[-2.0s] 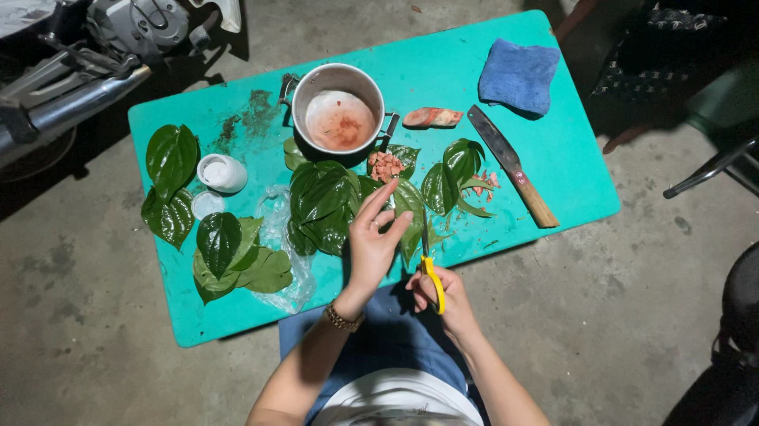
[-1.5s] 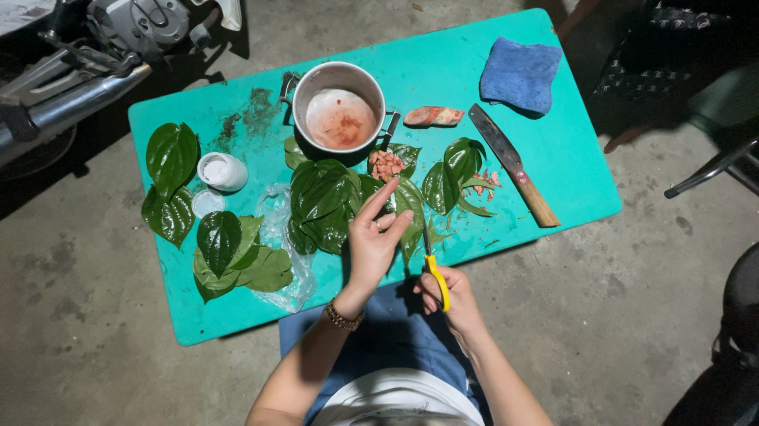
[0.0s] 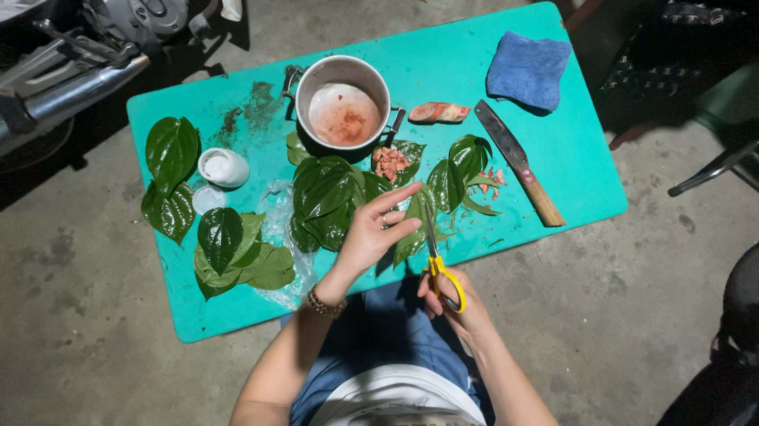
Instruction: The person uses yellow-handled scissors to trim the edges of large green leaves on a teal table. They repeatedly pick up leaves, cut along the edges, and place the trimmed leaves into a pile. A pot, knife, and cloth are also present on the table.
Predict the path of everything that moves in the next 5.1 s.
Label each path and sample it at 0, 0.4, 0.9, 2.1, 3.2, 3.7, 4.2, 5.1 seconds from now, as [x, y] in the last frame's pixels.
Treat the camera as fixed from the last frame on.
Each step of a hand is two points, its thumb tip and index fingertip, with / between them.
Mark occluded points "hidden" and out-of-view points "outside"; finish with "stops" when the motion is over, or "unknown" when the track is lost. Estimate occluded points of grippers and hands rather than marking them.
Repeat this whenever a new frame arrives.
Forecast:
yellow-handled scissors: [436, 263] [436, 265] [427, 270] [417, 265] [424, 247] [468, 261] [501, 225] [498, 201]
green leaf: [416, 221] [412, 222] [386, 206] [319, 180] stops
green leaf: [221, 237] [221, 237] [221, 237] [221, 237] [364, 209] [430, 238] [445, 234] [441, 229]
left hand: [417, 225]/[417, 183] [413, 226]/[418, 187] [389, 213]/[392, 169] [259, 186]/[247, 176] [361, 216]/[356, 187] [425, 239]/[436, 229] [444, 241]/[448, 212] [393, 244]/[411, 235]
right hand: [443, 275]/[424, 292] [441, 278]/[426, 294] [433, 286]/[421, 297] [419, 279]/[410, 295] [416, 266]/[405, 261] [468, 282]/[454, 284] [479, 243]/[471, 239] [466, 223]/[469, 213]

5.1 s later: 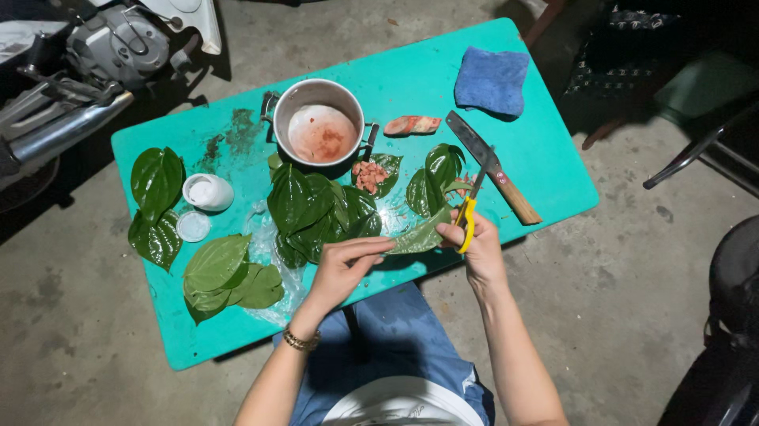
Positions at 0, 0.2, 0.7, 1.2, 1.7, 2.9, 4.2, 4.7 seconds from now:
yellow-handled scissors: [470, 206] [461, 211] [449, 211] [416, 265] [415, 266] [421, 271] [415, 272] [413, 272]
green leaf: [419, 237] [412, 243] [395, 243] [383, 229] [384, 228] [383, 237] [384, 229] [380, 225]
left hand: [373, 254]/[389, 244] [362, 238]/[367, 219] [392, 249]/[403, 227] [382, 236]/[386, 204] [389, 234]/[383, 201] [384, 247]/[391, 210] [387, 239]/[381, 201] [384, 232]/[370, 197]
right hand: [441, 228]/[444, 219] [434, 232]/[437, 222] [432, 227]/[423, 230] [411, 282]/[404, 286] [414, 280]/[403, 289] [426, 287]/[416, 295] [418, 287]/[403, 301] [412, 287]/[401, 299]

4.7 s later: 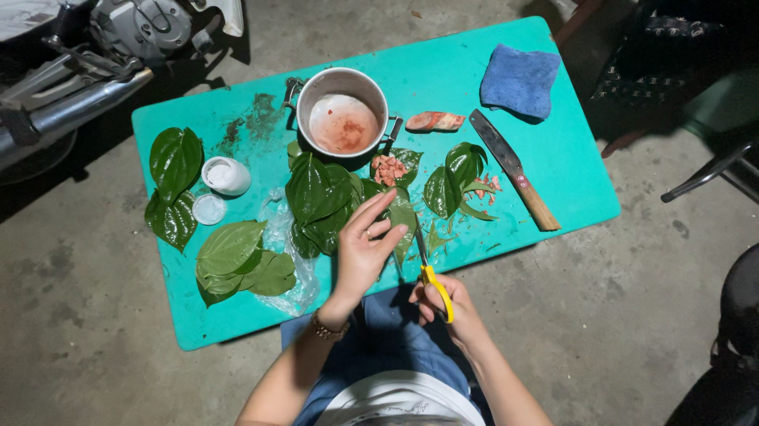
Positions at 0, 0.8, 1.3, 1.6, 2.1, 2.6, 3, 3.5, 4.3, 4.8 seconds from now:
yellow-handled scissors: [428, 272] [424, 274] [427, 275] [426, 274] [427, 275] [412, 279] [411, 271] [410, 246] [380, 210] [378, 230]
green leaf: [401, 222] [398, 222] [404, 227] [403, 227] [400, 231] [352, 199] [329, 185] [321, 181] stops
left hand: [404, 230]/[392, 193] [402, 230]/[386, 193] [404, 241]/[402, 199] [404, 241]/[403, 199] [400, 244]/[407, 205] [339, 207]/[333, 171] [318, 181]/[314, 171] [311, 204]/[302, 195] [347, 217]/[358, 209] [351, 227]/[361, 220]
right hand: [427, 287]/[413, 298] [423, 289]/[413, 301] [431, 289]/[417, 303] [430, 289]/[419, 305] [428, 289]/[419, 303] [409, 296]/[403, 306] [406, 290]/[405, 299] [396, 267]/[406, 270] [418, 200]/[412, 185] [533, 187]/[525, 172]

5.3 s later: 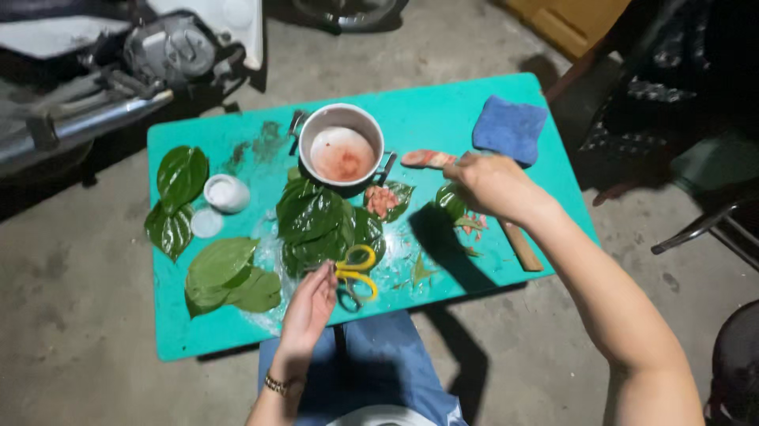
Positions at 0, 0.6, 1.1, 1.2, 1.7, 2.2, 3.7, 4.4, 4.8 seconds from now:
yellow-handled scissors: [346, 271] [322, 273] [313, 265] [317, 264] [332, 254] [325, 256] [342, 274] [348, 293] [372, 298]
blue cloth: [510, 129] [510, 129] [494, 126] [500, 139] [607, 296] outside [559, 150] [538, 175] [538, 175]
left hand: [319, 279]/[327, 272] [299, 276]/[304, 270] [291, 269]/[295, 262] [292, 267]/[297, 261] [307, 257]/[311, 252] [303, 257]/[309, 252] [317, 272]/[323, 266] [330, 287]/[333, 281] [208, 295]/[203, 285]
right hand: [463, 198]/[461, 190] [435, 203]/[438, 190] [505, 148]/[493, 120] [509, 148]/[496, 129] [607, 269]/[561, 258] [635, 245]/[609, 211] [561, 168]/[568, 166] [355, 308]/[360, 284] [357, 315]/[370, 291]

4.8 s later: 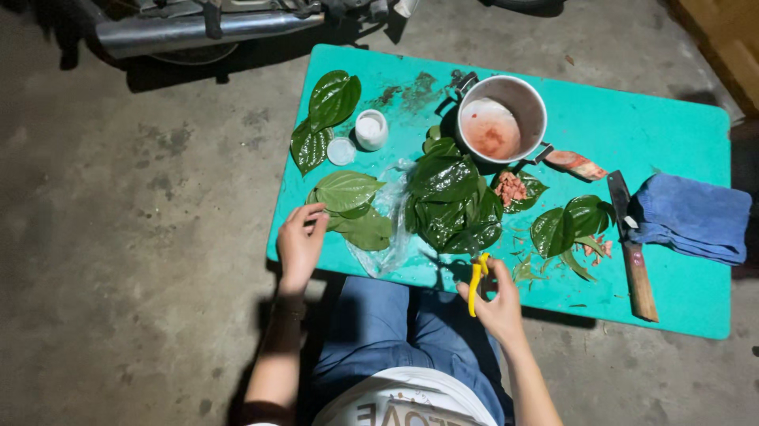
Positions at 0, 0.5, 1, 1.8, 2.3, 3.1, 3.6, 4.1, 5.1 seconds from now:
yellow-handled scissors: [478, 275] [466, 286] [476, 284] [502, 293] [543, 310] [552, 281] [518, 306] stops
green leaf: [369, 231] [375, 226] [391, 212] [439, 241] [503, 280] [525, 259] [510, 256] stops
left hand: [329, 215]/[327, 204] [380, 227]/[380, 222] [376, 189]/[390, 186] [435, 224]/[451, 223] [519, 271]/[528, 278] [529, 249]/[542, 240] [516, 259]/[526, 235] [512, 261]/[523, 233] [510, 265]/[531, 235]
right hand: [458, 285]/[478, 267] [457, 299]/[460, 299] [475, 294]/[455, 289] [496, 311]/[482, 303] [549, 326]/[524, 324] [546, 292]/[526, 284] [508, 321]/[499, 312] [506, 317]/[494, 314] [517, 315]/[494, 322]

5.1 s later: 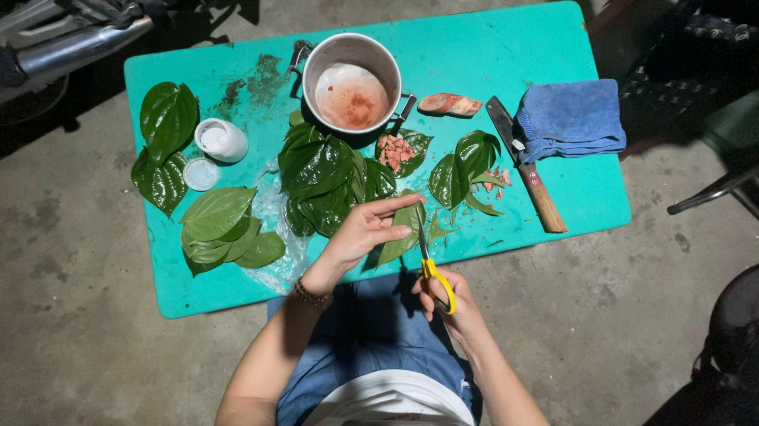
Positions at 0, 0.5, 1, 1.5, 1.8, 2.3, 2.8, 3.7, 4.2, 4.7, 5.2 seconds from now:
left hand: [406, 233]/[418, 197] [408, 235]/[424, 197] [405, 231]/[413, 208] [407, 234]/[414, 209] [406, 237]/[415, 212] [404, 227]/[405, 196] stops

